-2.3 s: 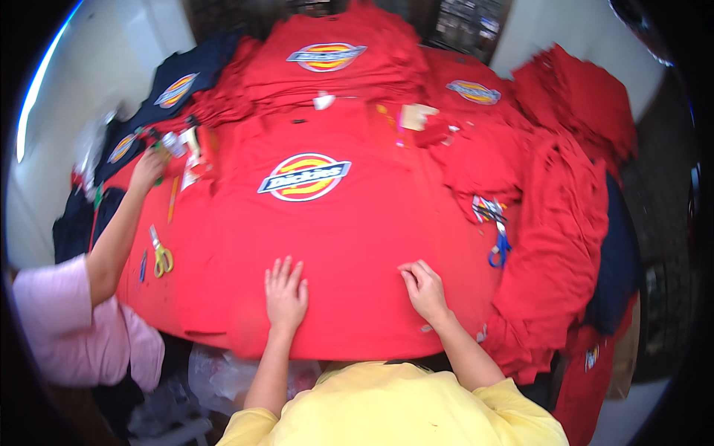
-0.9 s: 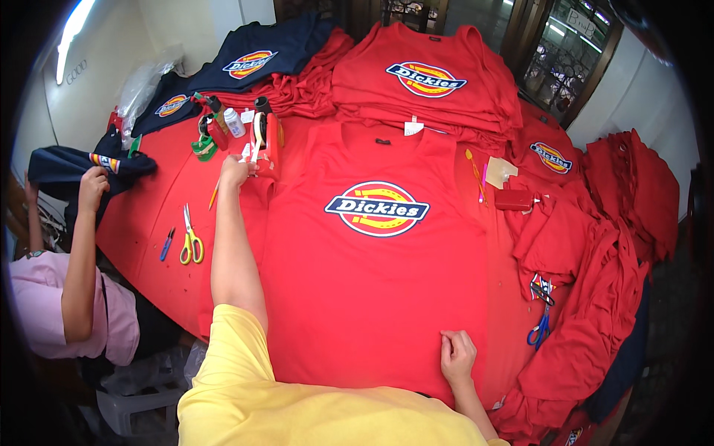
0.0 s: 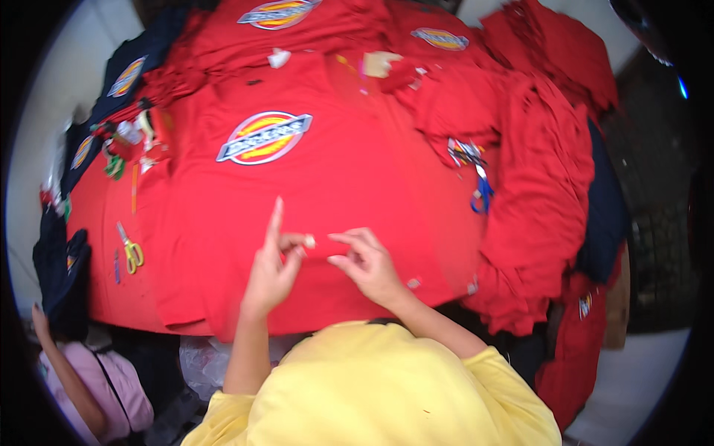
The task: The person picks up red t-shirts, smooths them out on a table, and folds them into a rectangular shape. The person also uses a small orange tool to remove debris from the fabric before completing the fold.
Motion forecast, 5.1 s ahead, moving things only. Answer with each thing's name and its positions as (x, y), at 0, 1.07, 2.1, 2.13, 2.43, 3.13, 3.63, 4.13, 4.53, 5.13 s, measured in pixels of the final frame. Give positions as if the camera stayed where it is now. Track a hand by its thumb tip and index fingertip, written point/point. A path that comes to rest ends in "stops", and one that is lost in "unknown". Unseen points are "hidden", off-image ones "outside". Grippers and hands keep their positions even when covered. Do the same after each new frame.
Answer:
red Dickies sleeveless shirt: (284, 190) (284, 190) (284, 190) (284, 190) (284, 190) (284, 190) (284, 190) (284, 190) (288, 221) (304, 206)
small piece of white tape: (310, 241) hidden (413, 239) (413, 239) (413, 239) (413, 239) (413, 239) (413, 239) (413, 239) (413, 232)
left hand: (294, 246)/(271, 199) (388, 320)/(396, 306) (205, 234)/(194, 225) (210, 239)/(199, 229) (283, 279)/(270, 263) (422, 323)/(423, 306) (419, 320)/(422, 304) (415, 310)/(414, 301) (231, 262)/(223, 257) (180, 205)/(183, 208)
right hand: (338, 257)/(338, 244) (421, 250)/(423, 247) (409, 149)/(412, 160) (414, 148)/(415, 159) (436, 283)/(448, 274) (448, 268)/(429, 247) (458, 301)/(456, 298) (447, 268)/(447, 267) (407, 183)/(401, 175) (383, 139)/(379, 129)

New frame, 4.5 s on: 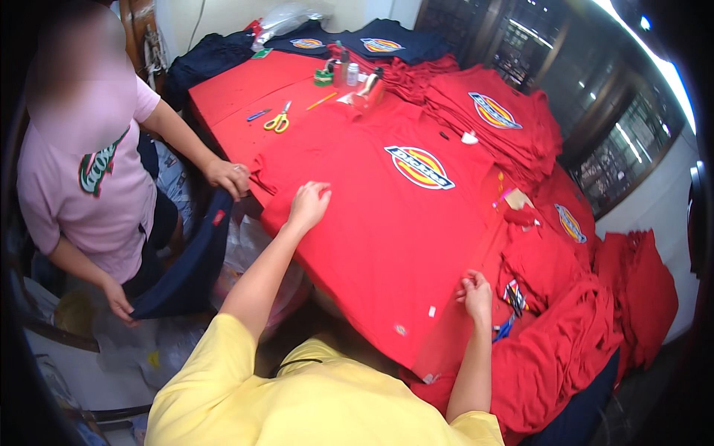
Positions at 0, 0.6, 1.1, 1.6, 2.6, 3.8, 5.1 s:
red Dickies sleeveless shirt: (374, 229) (391, 229) (329, 264) (390, 262) (319, 176) (313, 156) (313, 156)
red Dickies sleeveless shirt: (552, 357) (552, 357) (552, 357) (552, 357) (552, 357) (543, 360) (383, 296)
left hand: (330, 194)/(328, 188) (338, 140)/(336, 144) (305, 147)/(303, 143) (415, 215)/(418, 199) (307, 145)/(297, 134) (329, 190)/(339, 175) (331, 239)/(335, 229)
right hand: (465, 279)/(466, 273) (478, 239)/(482, 231) (459, 298)/(452, 303) (451, 213)/(458, 192) (437, 297)/(438, 293) (573, 357)/(581, 357) (434, 317)/(444, 313)

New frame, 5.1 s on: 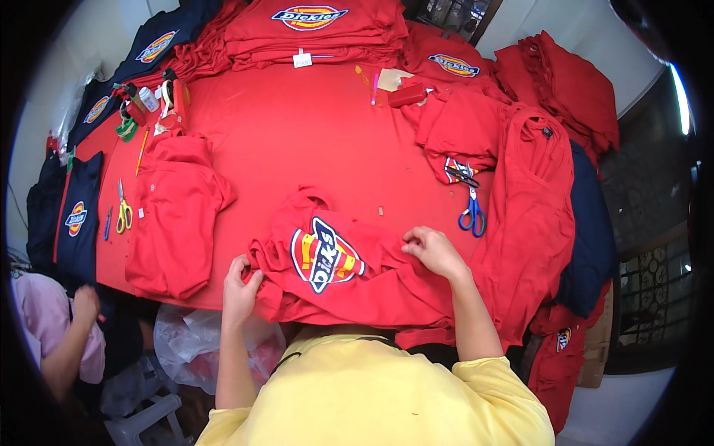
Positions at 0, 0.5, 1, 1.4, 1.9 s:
red Dickies sleeveless shirt: (346, 273) (326, 305) (304, 398) (304, 392) (329, 397)
left hand: (259, 273)/(253, 260) (208, 285)/(209, 279) (229, 411)/(219, 403) (200, 382)/(196, 370) (285, 428)/(277, 424)
right hand: (404, 252)/(408, 239) (401, 298)/(414, 291) (347, 351)/(340, 337) (409, 379)/(419, 375) (402, 365)/(400, 353)

